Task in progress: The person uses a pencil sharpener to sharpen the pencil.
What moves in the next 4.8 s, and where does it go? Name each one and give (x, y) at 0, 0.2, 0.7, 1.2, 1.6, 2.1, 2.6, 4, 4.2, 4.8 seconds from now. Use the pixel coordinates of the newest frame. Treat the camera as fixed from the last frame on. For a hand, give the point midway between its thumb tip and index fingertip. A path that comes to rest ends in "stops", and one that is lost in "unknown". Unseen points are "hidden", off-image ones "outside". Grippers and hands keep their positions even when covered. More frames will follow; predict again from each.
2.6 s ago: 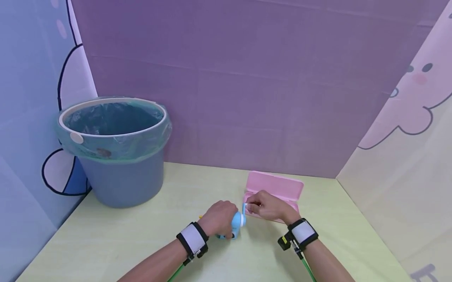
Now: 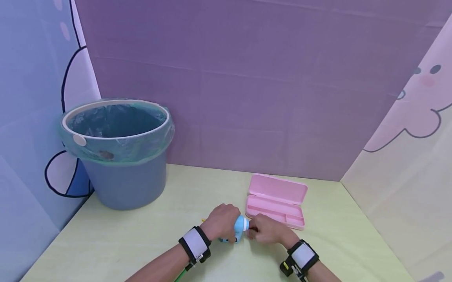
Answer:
right hand: (246, 230) (246, 231) (246, 236) (247, 238) (248, 240) (249, 239) (251, 236) (251, 220) (250, 217) (250, 212)

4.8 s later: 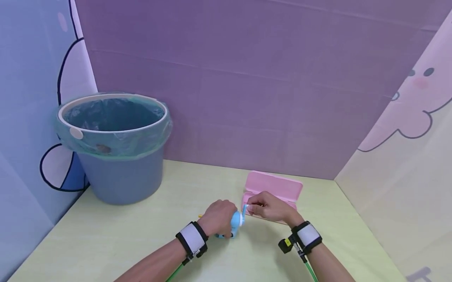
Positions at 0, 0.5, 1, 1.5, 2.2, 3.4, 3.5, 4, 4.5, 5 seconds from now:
right hand: (246, 208) (246, 207) (246, 206) (245, 208) (242, 212) (242, 228) (242, 229) (243, 232) (242, 234) (242, 235)

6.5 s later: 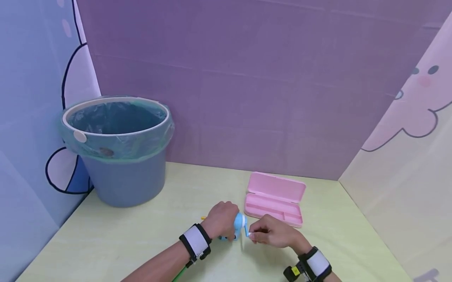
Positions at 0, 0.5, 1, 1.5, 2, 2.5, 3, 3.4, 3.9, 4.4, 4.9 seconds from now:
right hand: (249, 233) (249, 231) (249, 227) (249, 222) (249, 219) (248, 213) (249, 209) stops

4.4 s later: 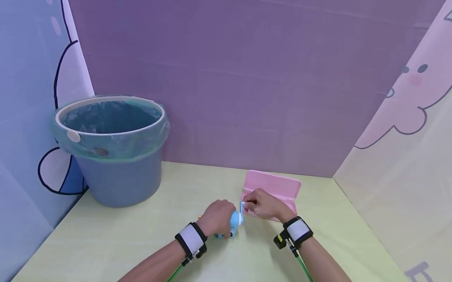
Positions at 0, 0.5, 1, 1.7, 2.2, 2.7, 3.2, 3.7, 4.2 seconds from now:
right hand: (243, 205) (244, 206) (242, 209) (242, 217) (243, 225) (243, 230) (241, 232) (243, 234) (244, 234)

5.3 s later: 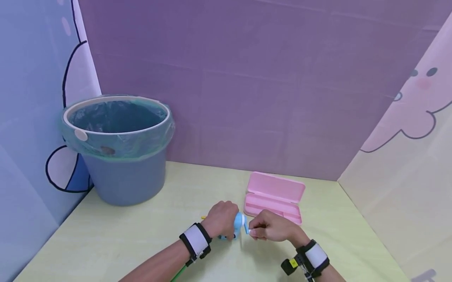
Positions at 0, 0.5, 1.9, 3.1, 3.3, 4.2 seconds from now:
right hand: (251, 230) (249, 224) (249, 206) (245, 207) (245, 209) (244, 216)

